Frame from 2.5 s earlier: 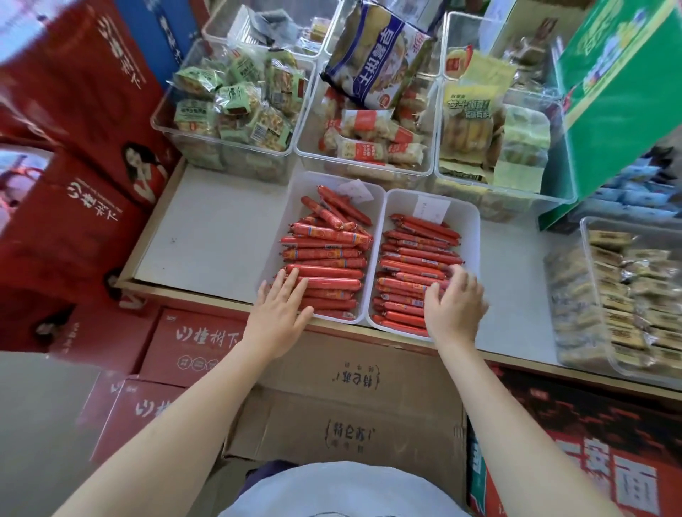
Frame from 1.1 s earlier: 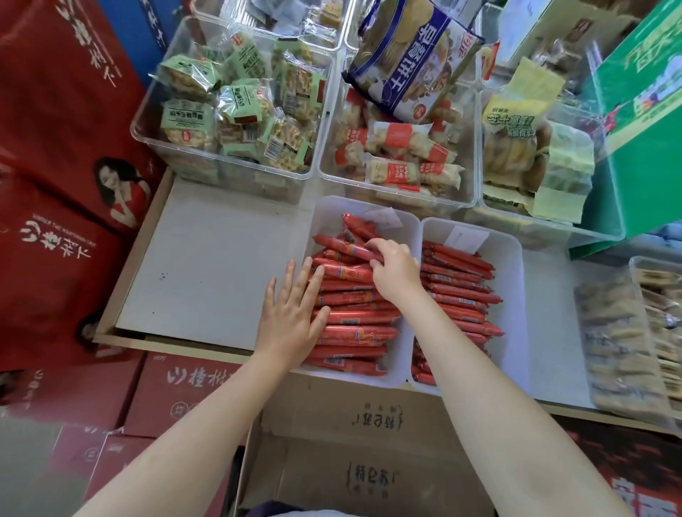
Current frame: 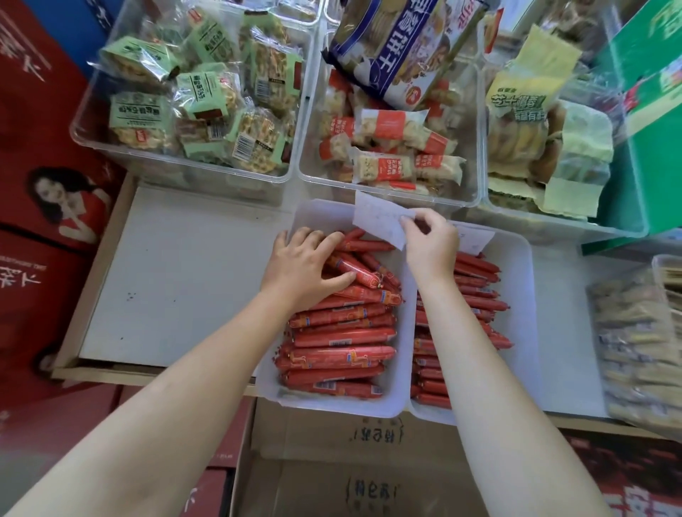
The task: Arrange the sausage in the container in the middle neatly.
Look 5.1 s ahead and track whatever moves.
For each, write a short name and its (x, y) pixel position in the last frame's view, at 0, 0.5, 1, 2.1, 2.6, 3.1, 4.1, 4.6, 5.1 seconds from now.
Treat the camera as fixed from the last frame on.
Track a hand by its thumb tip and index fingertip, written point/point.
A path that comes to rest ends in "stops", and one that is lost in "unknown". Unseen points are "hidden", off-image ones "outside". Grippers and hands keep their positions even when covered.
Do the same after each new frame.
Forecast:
white paper price tag: (382, 219) (365, 209) (354, 209) (347, 215) (348, 213) (334, 211) (349, 215) (341, 214) (341, 215)
left hand: (353, 270)/(339, 229) (354, 273)/(334, 239) (352, 272)/(334, 236) (354, 279)/(342, 242) (355, 279)/(343, 241) (355, 278)/(345, 241) (360, 282)/(355, 246) stops
right hand: (405, 219)/(400, 221) (395, 217)/(392, 216) (383, 213)/(379, 211) (377, 214)/(373, 213) (377, 218)/(376, 219) (364, 212)/(364, 215) (387, 222)/(383, 218) (382, 217)/(373, 214) (379, 221)/(374, 221)

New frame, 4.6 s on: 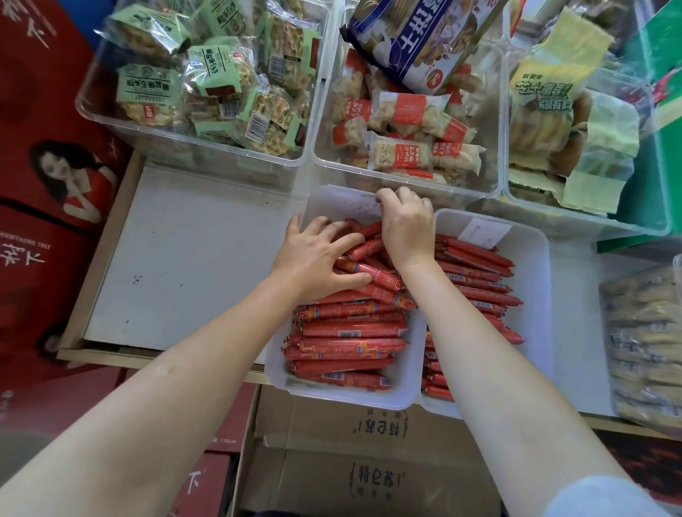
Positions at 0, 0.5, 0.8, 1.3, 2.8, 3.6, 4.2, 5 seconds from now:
white paper price tag: (354, 201) (354, 202) (352, 202) (349, 202) (369, 207) stops
white paper price tag: (485, 232) (485, 232) (485, 232) (485, 232) (484, 238) (508, 245) (481, 232) (478, 232)
left hand: (372, 271)/(363, 232) (375, 270)/(367, 231) (374, 269)/(365, 231) (374, 271)/(366, 232) (424, 285)/(434, 235) (434, 285)/(429, 238) (439, 281)/(431, 237) (440, 281)/(431, 237)
right hand: (397, 206)/(387, 202) (393, 210)/(388, 209) (374, 198)/(389, 213) (373, 190)/(397, 206) (495, 235)/(497, 232) (523, 254)/(518, 247) (497, 236)/(491, 233) (494, 252)/(495, 237)

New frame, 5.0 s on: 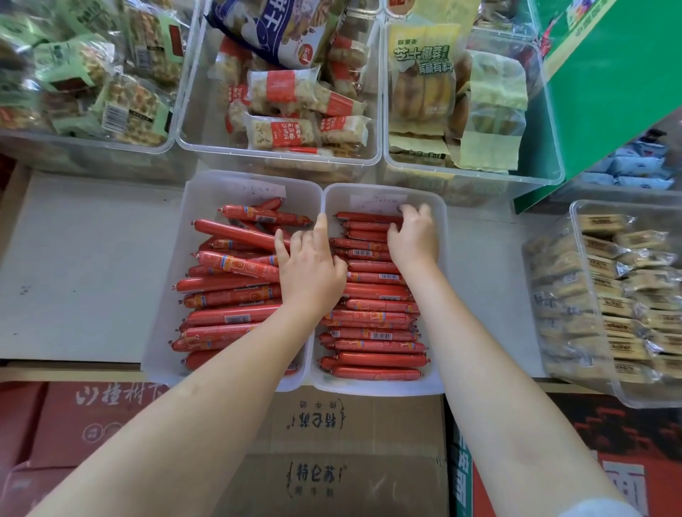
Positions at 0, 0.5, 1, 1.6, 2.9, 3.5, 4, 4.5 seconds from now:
bunch of red sausages: (232, 298) (242, 306) (223, 316) (217, 318) (239, 315) (233, 313) (219, 322) (230, 312)
left hand: (335, 255)/(320, 212) (208, 305)/(180, 262) (198, 311)/(165, 272) (191, 307)/(163, 270) (219, 314)/(198, 262) (219, 317)/(185, 259) (195, 305)/(186, 258) (197, 306)/(179, 265)
right hand: (397, 222)/(400, 207) (281, 264)/(279, 243) (223, 294)/(239, 259) (200, 364)/(235, 277) (229, 261)/(264, 232) (215, 259)/(253, 251) (231, 285)/(235, 263) (203, 270)/(252, 225)

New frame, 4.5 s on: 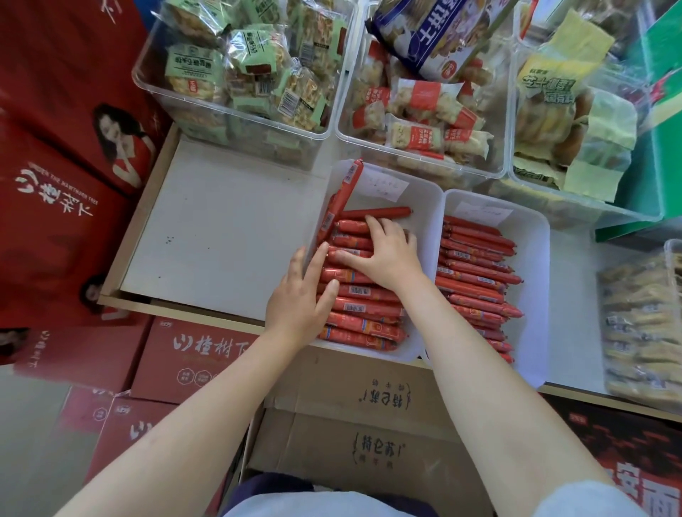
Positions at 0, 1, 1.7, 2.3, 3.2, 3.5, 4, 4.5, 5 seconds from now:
bunch of red sausages: (358, 288) (361, 292) (367, 298) (367, 295) (364, 291) stops
red wrapped sausage: (342, 195) (342, 195) (342, 195) (342, 195) (342, 195) (342, 195) (335, 199) (370, 199) (363, 209)
left hand: (335, 278)/(321, 240) (352, 280)/(329, 227) (354, 284)/(343, 243) (351, 284)/(342, 244) (350, 284)/(339, 236) (349, 283)/(334, 238) (347, 281)/(334, 241) (347, 283)/(338, 244) (344, 279)/(324, 230)
right hand: (339, 248)/(371, 215) (343, 233)/(360, 246) (365, 241)/(360, 244) (371, 219)/(366, 221) (395, 259)/(384, 254) (363, 255)/(360, 240) (345, 194)/(332, 193) (386, 217)/(389, 193) (365, 214)/(374, 202)

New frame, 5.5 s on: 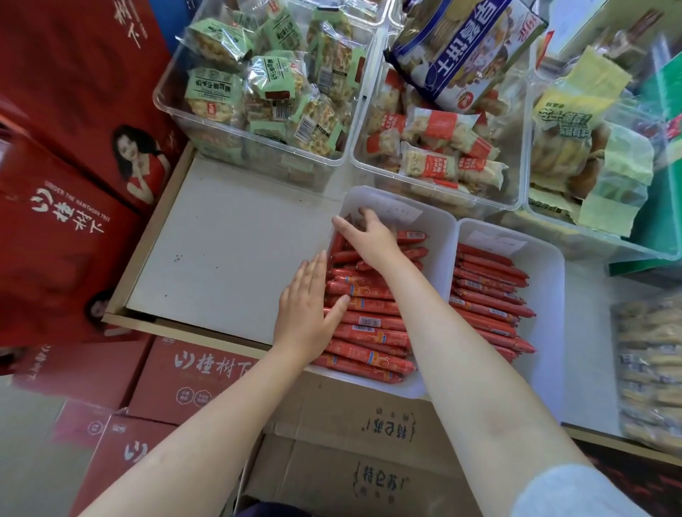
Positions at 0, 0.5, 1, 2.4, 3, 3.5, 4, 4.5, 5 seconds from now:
bunch of red sausages: (370, 318) (370, 318) (370, 318) (373, 307) (374, 305) (375, 302) (374, 299) (374, 297) (370, 289)
red wrapped sausage: (339, 237) (339, 234) (361, 230) (365, 245) (366, 241) (379, 233) (388, 221) stops
left hand: (346, 292)/(320, 250) (349, 292)/(321, 249) (352, 295)/(318, 250) (347, 291)/(322, 251) (346, 292)/(320, 250) (349, 294)/(322, 251) (350, 294)/(322, 251) (349, 294)/(322, 252) (302, 300)/(299, 272)
right hand: (337, 215)/(362, 207) (326, 208)/(350, 217) (373, 203)/(376, 215) (344, 273)/(371, 227) (342, 271)/(381, 234) (360, 289)/(375, 231) (344, 275)/(362, 231) (345, 262)/(356, 224) (329, 355)/(345, 286)

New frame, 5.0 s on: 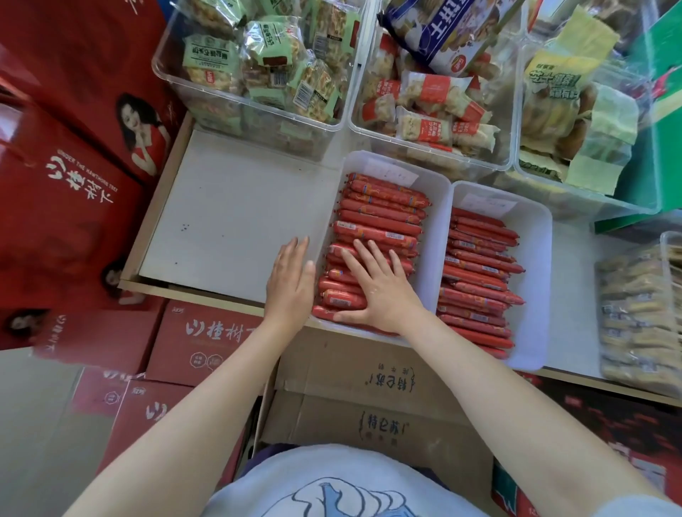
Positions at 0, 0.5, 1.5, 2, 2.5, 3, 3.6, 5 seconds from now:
left hand: (308, 260)/(303, 236) (309, 280)/(309, 255) (308, 288)/(308, 261) (308, 287)/(308, 261) (308, 287)/(307, 260) (343, 283)/(331, 239) stops
right hand: (335, 311)/(347, 248) (334, 310)/(345, 246) (362, 304)/(373, 238) (374, 272)/(364, 250) (368, 266)/(372, 248) (343, 290)/(359, 244) (347, 258)/(371, 213) (339, 284)/(353, 231)

